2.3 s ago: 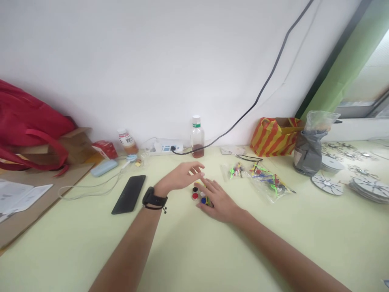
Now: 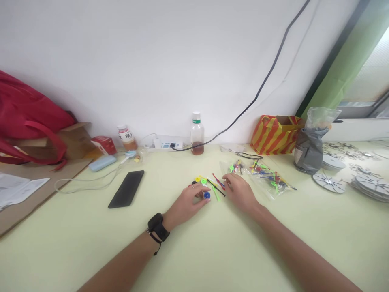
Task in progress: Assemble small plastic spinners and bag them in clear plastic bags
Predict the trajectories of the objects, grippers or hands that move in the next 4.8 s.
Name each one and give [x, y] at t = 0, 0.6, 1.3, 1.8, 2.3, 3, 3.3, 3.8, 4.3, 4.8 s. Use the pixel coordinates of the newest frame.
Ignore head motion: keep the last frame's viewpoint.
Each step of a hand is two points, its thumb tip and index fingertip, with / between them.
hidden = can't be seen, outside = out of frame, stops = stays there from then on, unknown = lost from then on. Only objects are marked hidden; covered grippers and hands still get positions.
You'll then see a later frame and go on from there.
blue round spinner base: [207, 195] [205, 193] [207, 191] [207, 193] [208, 190] [208, 194] [211, 193] [207, 188] [188, 170] [172, 165]
blue spinner arrow: [219, 184] [222, 181] [218, 184] [208, 193] [210, 191] [209, 194] [211, 196] [208, 193] [190, 171] [173, 164]
left hand: [210, 199]/[212, 194] [209, 198]/[208, 193] [212, 198]/[210, 191] [212, 196]/[212, 192] [211, 197]/[211, 190] [212, 199]/[208, 197] [211, 197]/[210, 195] [207, 190]/[207, 186] [186, 170]/[188, 168] [157, 159]/[171, 163]
right hand: [228, 183]/[224, 184] [228, 183]/[224, 184] [219, 182]/[215, 185] [212, 193]/[212, 189] [213, 193]/[212, 191] [213, 193]/[214, 194] [215, 189]/[214, 184] [219, 188]/[213, 196] [218, 186]/[218, 190] [223, 186]/[218, 184]

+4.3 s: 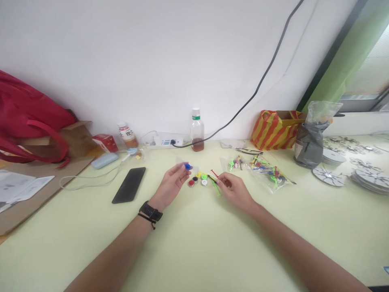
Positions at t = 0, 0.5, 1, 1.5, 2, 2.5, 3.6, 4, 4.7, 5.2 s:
blue round spinner base: [187, 165] [172, 162] [180, 175] [175, 175] stops
blue spinner arrow: [189, 167] [172, 160] [181, 173] [175, 173] stops
white round spinner base: [204, 182] [204, 182] [204, 182] [204, 182] [204, 182] [201, 191] [207, 188] [208, 188] [207, 191] [207, 187]
black round spinner base: [195, 178] [195, 178] [195, 178] [195, 178] [203, 175] [207, 169] stops
left hand: [185, 166]/[187, 164] [157, 156]/[170, 159] [184, 173]/[182, 174] [180, 171]/[182, 170] [203, 193]/[208, 181] [206, 194]/[201, 193] [210, 193]/[210, 185] [210, 192]/[211, 188] [211, 195]/[210, 195] [207, 187]/[207, 182]
right hand: [217, 181]/[218, 185] [222, 181]/[217, 179] [223, 183]/[220, 184] [224, 181]/[220, 179] [223, 189]/[214, 189] [222, 182]/[218, 182] [211, 191]/[212, 190] [210, 191]/[213, 189] [212, 189]/[213, 185] [221, 179]/[219, 165]

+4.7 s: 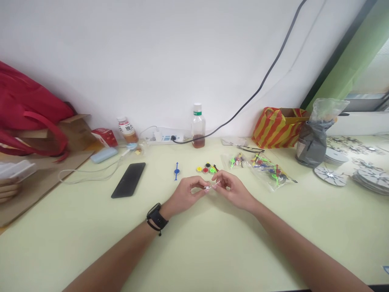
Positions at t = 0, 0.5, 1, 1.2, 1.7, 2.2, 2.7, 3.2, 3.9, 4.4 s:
white round spinner base: [207, 187] [207, 183] [198, 172] [192, 166] [182, 158] [184, 166] [186, 177] [181, 173] stops
white spinner arrow: [210, 187] [209, 188] [199, 173] [193, 167] [181, 157] [184, 166] [190, 176] [184, 172] stops
black spinner arrow: hidden [218, 174] [218, 174] [218, 174] [218, 174] [223, 183] [228, 176] hidden hidden hidden
left hand: [211, 192]/[210, 191] [208, 183]/[207, 179] [197, 172]/[198, 169] [190, 166]/[191, 163] [181, 162]/[180, 156] [190, 167]/[184, 166] [190, 178]/[189, 177] [204, 192]/[206, 193] [205, 191]/[207, 190] [206, 190]/[207, 188]
right hand: [213, 186]/[214, 182] [222, 176]/[220, 162] [229, 168]/[227, 191] [225, 170]/[222, 189] [226, 177]/[218, 173] [226, 179]/[220, 180] [226, 176]/[224, 178] [219, 183]/[218, 182] [226, 176]/[220, 174] [225, 178]/[217, 176]

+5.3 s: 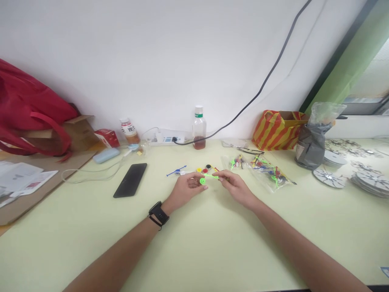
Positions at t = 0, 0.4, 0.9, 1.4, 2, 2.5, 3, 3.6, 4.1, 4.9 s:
green round spinner base: [202, 181] [207, 185] [207, 186] [208, 189] [208, 185] [205, 178] [195, 166] [179, 159] [192, 175] [182, 178]
green spinner arrow: [212, 178] [204, 186] [206, 188] [209, 189] [210, 189] [206, 179] [196, 168] [180, 161] [189, 175] [184, 176]
yellow spinner arrow: [215, 170] [215, 170] [215, 170] [215, 170] [215, 170] [215, 170] [215, 170] [218, 176] [217, 177] [220, 180]
left hand: [208, 188]/[206, 180] [211, 190]/[213, 185] [210, 191]/[212, 185] [211, 194]/[209, 193] [207, 186]/[208, 182] [204, 179]/[203, 176] [192, 168]/[192, 164] [167, 153]/[179, 155] [200, 178]/[197, 176] [206, 190]/[209, 175]
right hand: [218, 179]/[213, 178] [212, 186]/[208, 183] [211, 188]/[211, 185] [213, 187]/[212, 185] [220, 179]/[214, 170] [223, 175]/[230, 195] [225, 176]/[221, 175] [223, 182]/[218, 182] [224, 183]/[217, 178] [221, 183]/[214, 179]

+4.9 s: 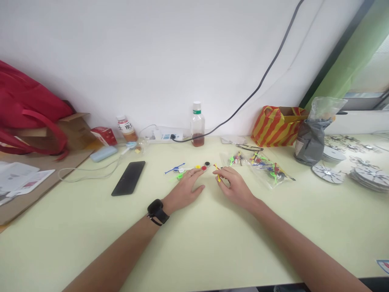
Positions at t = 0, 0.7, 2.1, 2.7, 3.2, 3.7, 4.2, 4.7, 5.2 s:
yellow round spinner base: [198, 167] [202, 184] [207, 184] [210, 189] [206, 184] [205, 179] [203, 176] [197, 170] [193, 166]
yellow spinner arrow: [219, 178] [219, 175] [207, 185] [209, 191] [207, 184] [206, 179] [205, 177] [197, 171] [195, 168]
black spinner arrow: [222, 169] [222, 169] [222, 169] hidden hidden hidden hidden hidden [228, 179]
left hand: [204, 188]/[208, 172] [206, 188]/[204, 185] [210, 189]/[208, 186] [211, 189]/[209, 190] [206, 181]/[205, 180] [204, 179]/[204, 178] [204, 177]/[203, 177] [194, 168]/[197, 169] [191, 166]/[193, 162]
right hand: [220, 180]/[212, 176] [218, 176]/[212, 179] [213, 186]/[209, 181] [212, 184]/[212, 180] [221, 174]/[217, 166] [219, 173]/[213, 183] [216, 174]/[209, 182] [219, 173]/[220, 178] [223, 178]/[218, 174]

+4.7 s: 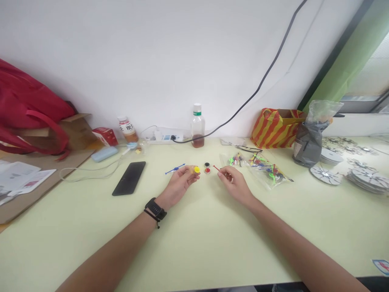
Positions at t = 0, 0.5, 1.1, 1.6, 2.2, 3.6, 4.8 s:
yellow round spinner base: [197, 170] [194, 166] [197, 169] [195, 171] [198, 180] [193, 170] [190, 182]
yellow spinner arrow: [198, 171] [195, 168] [197, 170] [197, 172] [198, 177] [192, 174] [196, 180]
black spinner arrow: hidden [227, 180] [233, 183] [239, 186] stops
left hand: [194, 168]/[197, 169] [192, 166]/[193, 163] [193, 167]/[195, 167] [200, 174]/[199, 172] [200, 171]/[202, 180] [192, 167]/[193, 168] [202, 182]/[200, 181]
right hand: [219, 173]/[220, 178] [222, 178]/[218, 174] [225, 175]/[222, 177] [225, 174]/[223, 175] [216, 176]/[209, 170] [217, 174]/[213, 175] [220, 180]/[213, 180]

